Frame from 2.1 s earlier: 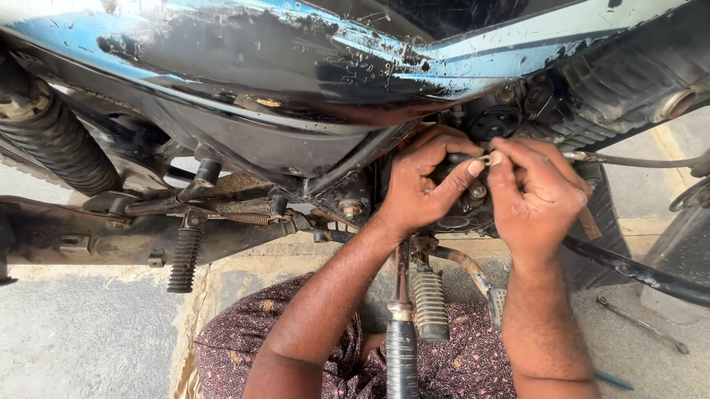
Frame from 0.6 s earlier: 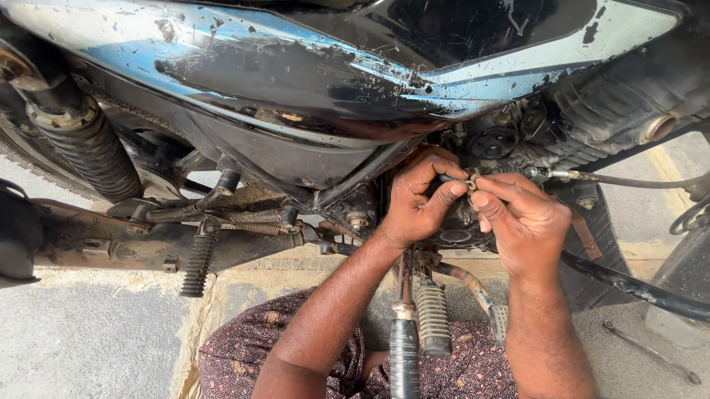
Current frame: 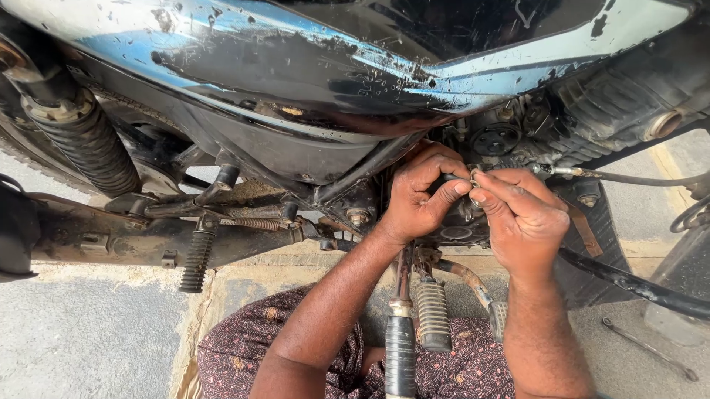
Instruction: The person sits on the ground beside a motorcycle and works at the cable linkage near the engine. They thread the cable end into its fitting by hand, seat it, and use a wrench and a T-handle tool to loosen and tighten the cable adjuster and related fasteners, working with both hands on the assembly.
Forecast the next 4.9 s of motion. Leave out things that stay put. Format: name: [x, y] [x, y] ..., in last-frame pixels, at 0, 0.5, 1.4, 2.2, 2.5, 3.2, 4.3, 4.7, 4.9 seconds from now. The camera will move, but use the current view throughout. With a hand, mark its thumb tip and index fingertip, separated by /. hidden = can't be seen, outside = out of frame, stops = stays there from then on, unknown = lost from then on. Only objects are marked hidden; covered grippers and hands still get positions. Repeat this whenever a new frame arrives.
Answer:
black cable with metal ring terminal: [469, 182] [472, 180] [479, 170] [480, 168] [481, 168] [481, 170] stops
left hand: [470, 185]/[464, 177] [468, 184]/[464, 173] [471, 178]/[471, 162] stops
right hand: [475, 191]/[481, 174] [482, 188]/[487, 174] [477, 188]/[486, 182] [483, 181]/[490, 179] [486, 180]/[494, 181] [488, 181]/[494, 181] [493, 184]/[498, 183] [507, 177]/[508, 176] [501, 181]/[501, 181]

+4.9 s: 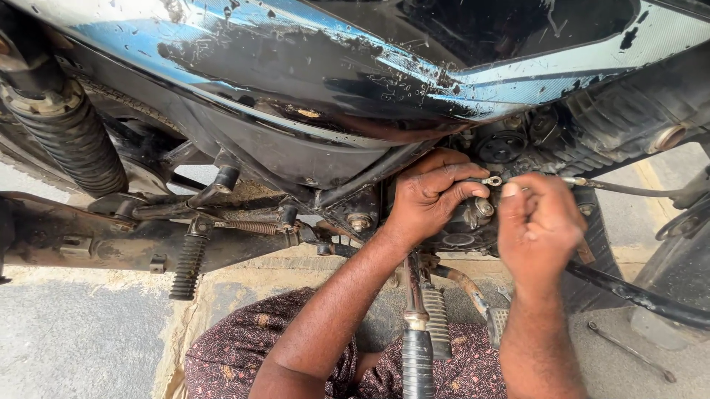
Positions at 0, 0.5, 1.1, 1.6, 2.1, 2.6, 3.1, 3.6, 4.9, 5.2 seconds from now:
right hand: [506, 190]/[505, 190] [499, 191]/[502, 191] [508, 191]/[512, 193] [504, 188]/[511, 188] [504, 190]/[511, 182] [497, 188]/[504, 182] [490, 194]/[495, 186] stops

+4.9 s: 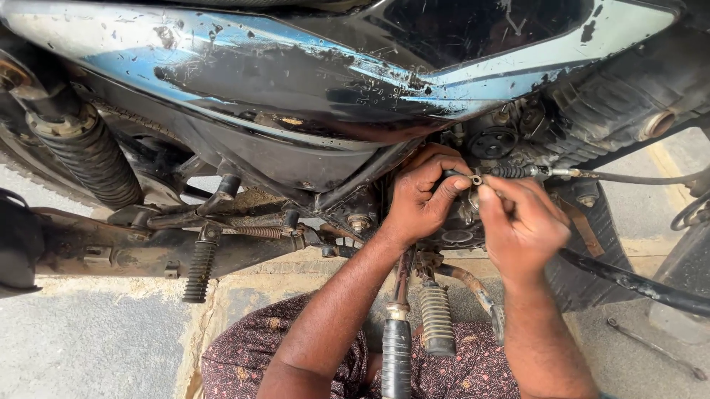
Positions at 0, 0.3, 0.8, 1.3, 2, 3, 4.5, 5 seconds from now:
black cable with metal ring terminal: [472, 178] [472, 177] [474, 177] [474, 176] [475, 177] [476, 175] [481, 165] [482, 157]
left hand: [467, 180]/[464, 174] [468, 179]/[464, 173] [471, 177]/[467, 171] [472, 179]/[468, 173] [473, 180]/[467, 173] [470, 178]/[466, 170] [475, 173]/[472, 158] [480, 162]/[464, 166]
right hand: [485, 188]/[492, 179] [482, 189]/[489, 182] [486, 188]/[494, 180] [487, 190]/[495, 181] [487, 189]/[493, 182] [479, 189]/[487, 184] [614, 330]/[625, 328] [529, 368]/[524, 362]

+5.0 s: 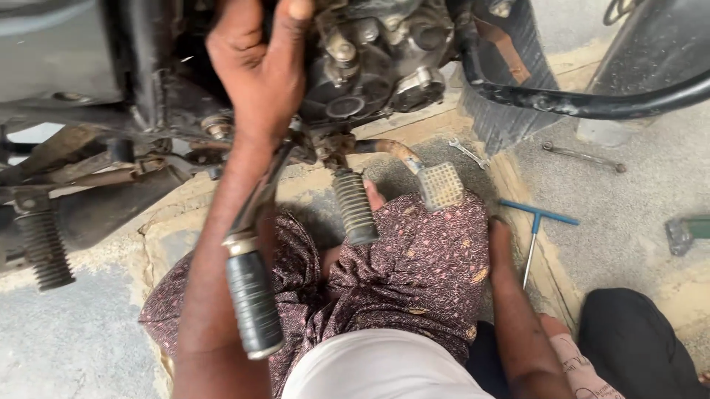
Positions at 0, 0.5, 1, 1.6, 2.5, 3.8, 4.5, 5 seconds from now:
left hand: outside/[290, 12] outside outside outside outside outside outside outside
right hand: [491, 222]/[486, 218] [479, 203]/[480, 195] [468, 193]/[471, 187] [451, 180]/[444, 175] [439, 193]/[439, 190] [451, 180]/[455, 175] [453, 190]/[447, 186] [463, 167]/[469, 169]

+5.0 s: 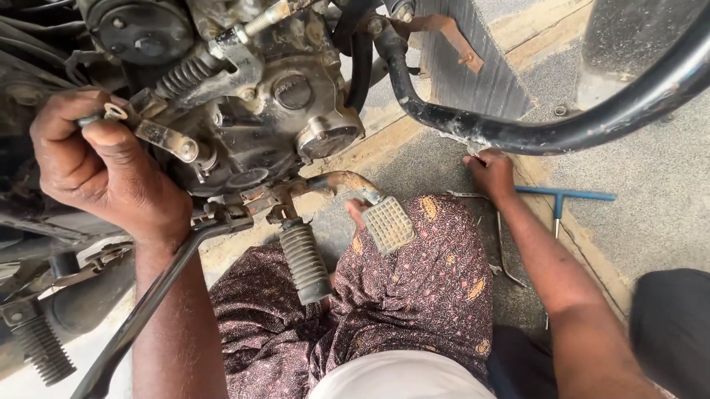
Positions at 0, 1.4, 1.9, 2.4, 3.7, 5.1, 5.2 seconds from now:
small open-ended wrench: [466, 195] hidden hidden hidden [426, 195] [409, 194] [400, 199]
left hand: [108, 130]/[101, 106] [112, 125]/[105, 103] [116, 131]/[108, 106] [121, 130]/[114, 104] [151, 84]/[91, 46] [173, 46]/[140, 8] [164, 50]/[139, 10]
right hand: [466, 160]/[473, 160] [457, 188]/[463, 187] [451, 176]/[458, 185] [469, 166]/[471, 156] [442, 217]/[444, 203] [417, 212]/[419, 200] [413, 206]/[413, 193]

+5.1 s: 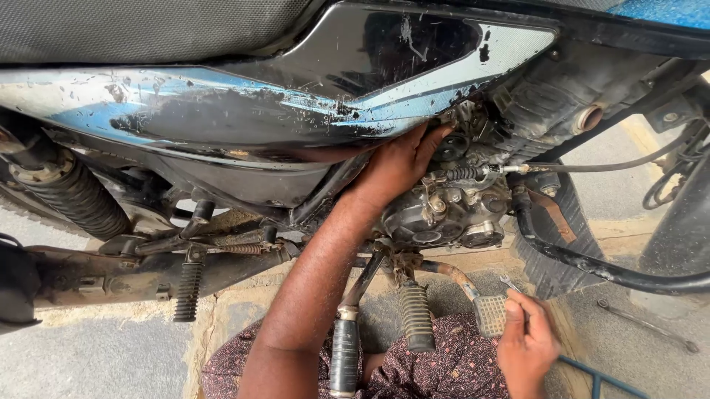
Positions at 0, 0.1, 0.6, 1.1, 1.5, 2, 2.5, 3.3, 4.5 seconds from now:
small open-ended wrench: [511, 285] [511, 284] [495, 230] [476, 167] [458, 108] hidden hidden hidden hidden
left hand: [445, 137]/[441, 114] [444, 137]/[443, 115] [439, 141]/[436, 114] [444, 135]/[440, 111] [445, 131]/[437, 112] [449, 123]/[446, 111] [434, 112]/[439, 98] stops
right hand: [514, 300]/[516, 293] [519, 294]/[521, 285] [460, 120]/[457, 122] [464, 122]/[444, 110] [483, 117]/[464, 101] [519, 142]/[519, 128] [482, 94]/[489, 93] [469, 115]/[451, 97] [466, 114]/[459, 102]

